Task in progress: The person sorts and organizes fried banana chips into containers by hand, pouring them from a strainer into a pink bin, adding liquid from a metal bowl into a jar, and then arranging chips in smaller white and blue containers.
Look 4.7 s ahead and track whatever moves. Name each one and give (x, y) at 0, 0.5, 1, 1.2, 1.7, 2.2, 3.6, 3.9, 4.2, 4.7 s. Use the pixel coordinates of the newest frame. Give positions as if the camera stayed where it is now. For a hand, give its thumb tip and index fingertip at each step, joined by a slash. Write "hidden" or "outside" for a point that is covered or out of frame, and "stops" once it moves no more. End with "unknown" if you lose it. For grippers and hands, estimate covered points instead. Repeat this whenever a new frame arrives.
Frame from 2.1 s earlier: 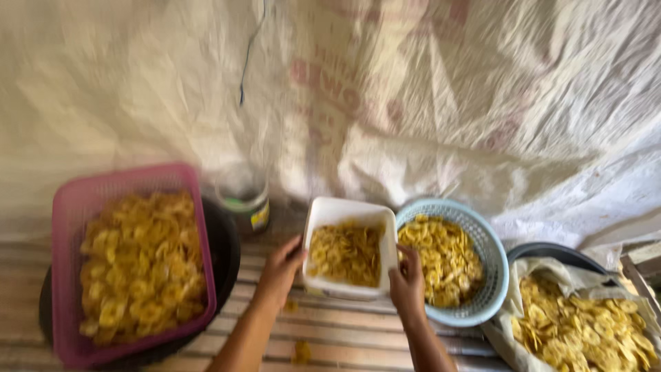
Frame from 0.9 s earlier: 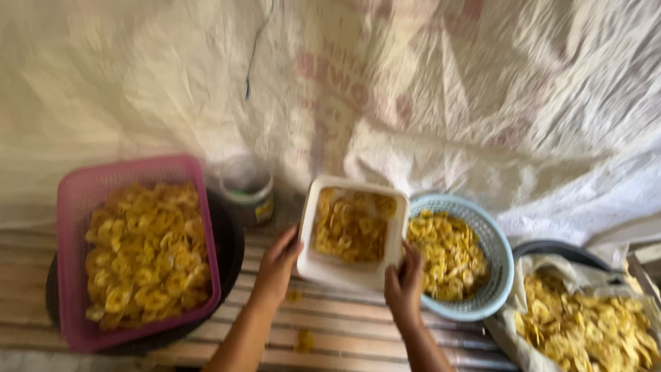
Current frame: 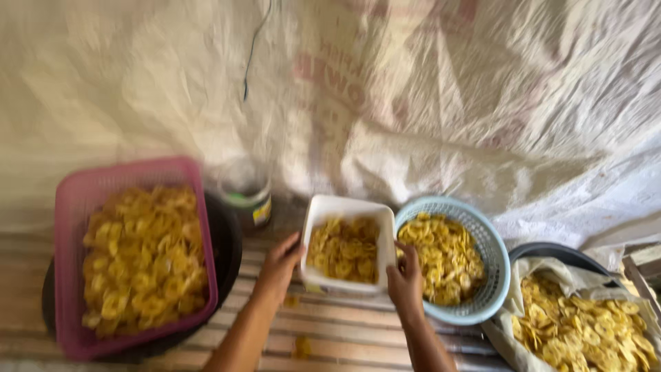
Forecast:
white square plastic tub: (348, 244) (346, 246) (346, 236) (351, 232) (349, 230) (350, 234) (345, 232) (345, 233) (343, 241) (343, 242)
right hand: (392, 270)/(396, 245) (390, 269)/(394, 247) (390, 265)/(395, 238) (391, 265)/(401, 239) (395, 259)/(404, 233) (395, 261)/(403, 235) (390, 260)/(394, 235) (389, 263)/(392, 239) stops

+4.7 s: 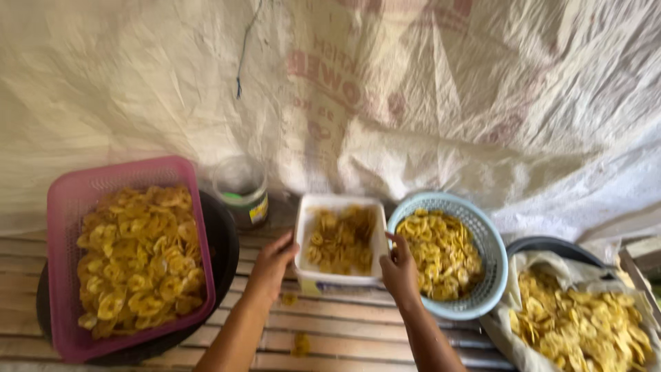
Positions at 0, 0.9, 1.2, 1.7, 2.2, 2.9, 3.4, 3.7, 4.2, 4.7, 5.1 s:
white square plastic tub: (341, 241) (354, 225) (355, 227) (352, 235) (350, 235) (344, 238) (345, 231) (347, 237) (345, 236) (345, 231) (348, 229)
right hand: (384, 260)/(386, 236) (399, 253)/(406, 226) (397, 254)/(405, 230) (394, 263)/(402, 236) (393, 261)/(398, 236) (387, 262)/(391, 238) (388, 261)/(393, 236) (392, 259)/(395, 238) (388, 255)/(391, 232) (389, 256)/(393, 232) (394, 255)/(401, 230)

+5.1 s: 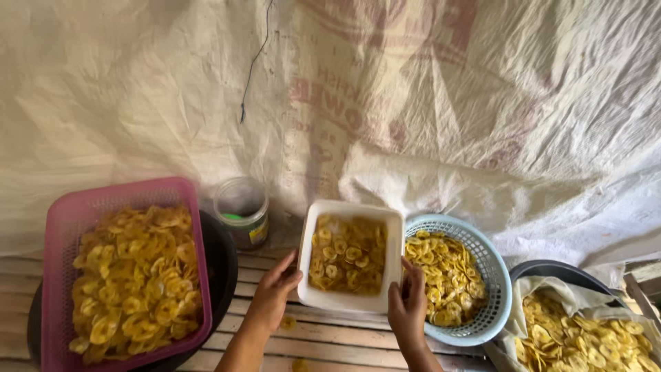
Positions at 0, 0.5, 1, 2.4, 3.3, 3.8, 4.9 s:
light blue round plastic strainer: (452, 279) (452, 279) (452, 279) (452, 279) (452, 279) (453, 276) (508, 246)
left hand: (302, 272)/(299, 251) (303, 272)/(300, 253) (302, 272)/(302, 251) (301, 268)/(303, 250) (299, 269)/(298, 251) (298, 269)/(295, 255) (106, 327)/(94, 313)
right hand: (397, 283)/(404, 258) (396, 286)/(401, 258) (394, 284)/(399, 258) (392, 282)/(397, 254) (454, 273)/(463, 258) (501, 280)/(515, 273) (578, 238)/(590, 230)

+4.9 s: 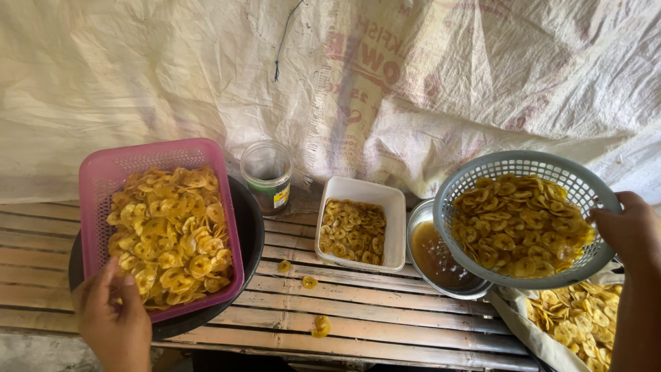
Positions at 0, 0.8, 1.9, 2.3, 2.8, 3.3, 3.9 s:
light blue round plastic strainer: (527, 219) (528, 227) (373, 176) (208, 181) (196, 176) (182, 166) (177, 162)
left hand: (130, 280)/(118, 267) (138, 268)/(106, 264) (129, 266)/(108, 255) (127, 267)/(111, 252) (132, 265)/(114, 245) (167, 265)/(107, 243) (124, 285)/(95, 254)
right hand: (592, 215)/(605, 208) (594, 224)/(606, 213) (445, 130)/(452, 114) (263, 110)/(259, 100) (211, 104)/(215, 101) (200, 99)/(205, 96) (191, 96)/(193, 80)

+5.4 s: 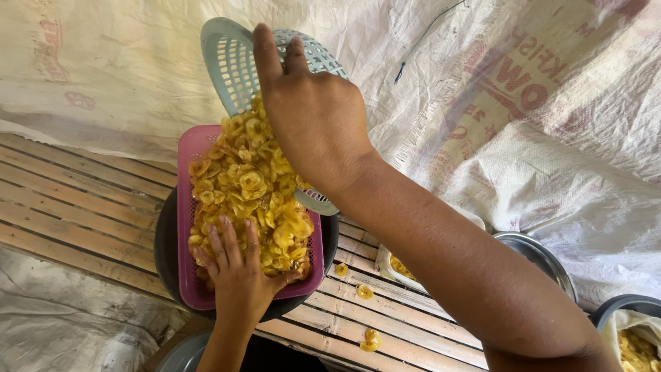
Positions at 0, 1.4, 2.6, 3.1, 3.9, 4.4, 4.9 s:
light blue round plastic strainer: (271, 98) (237, 112) (229, 128) (242, 120) (282, 98) (395, 178) (424, 249)
left hand: (301, 273)/(247, 221) (303, 277)/(269, 224) (260, 254)/(203, 227) (256, 257)/(196, 231) (268, 266)/(240, 239) (313, 270)/(285, 225) (369, 262)/(366, 250)
right hand: (298, 83)/(271, 21) (283, 158)/(262, 136) (302, 156)/(286, 143) (309, 152)/(306, 130) (371, 166)/(371, 130) (471, 239)/(484, 218) (524, 324)/(498, 295)

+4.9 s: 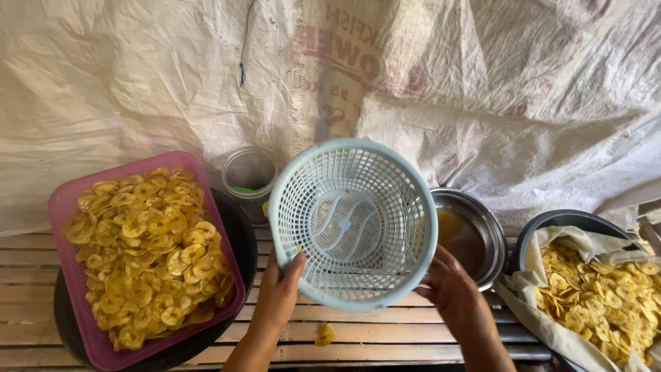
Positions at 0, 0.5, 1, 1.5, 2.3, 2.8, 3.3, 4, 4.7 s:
light blue round plastic strainer: (352, 223) (363, 213) stops
stainless steel bowl: (462, 240) (461, 241) (461, 239) (479, 224) (553, 196) (470, 172) (394, 171) (382, 144) (368, 131)
clear plastic jar with yellow label: (250, 183) (250, 183) (249, 183) (251, 180) (261, 185) (267, 204) (272, 214) stops
left hand: (301, 254)/(301, 242) (264, 204)/(253, 183) (254, 197)/(254, 194) (253, 193)/(253, 190) (256, 206)/(258, 199) (255, 243)/(263, 223) (261, 252)/(269, 231) stops
right hand: (453, 262)/(430, 242) (471, 281)/(464, 284) (470, 282)/(473, 277) (499, 267)/(499, 262) (607, 246)/(604, 252) (540, 209)/(532, 207) (463, 181)/(454, 181) (450, 144)/(442, 148) (431, 125)/(429, 128)

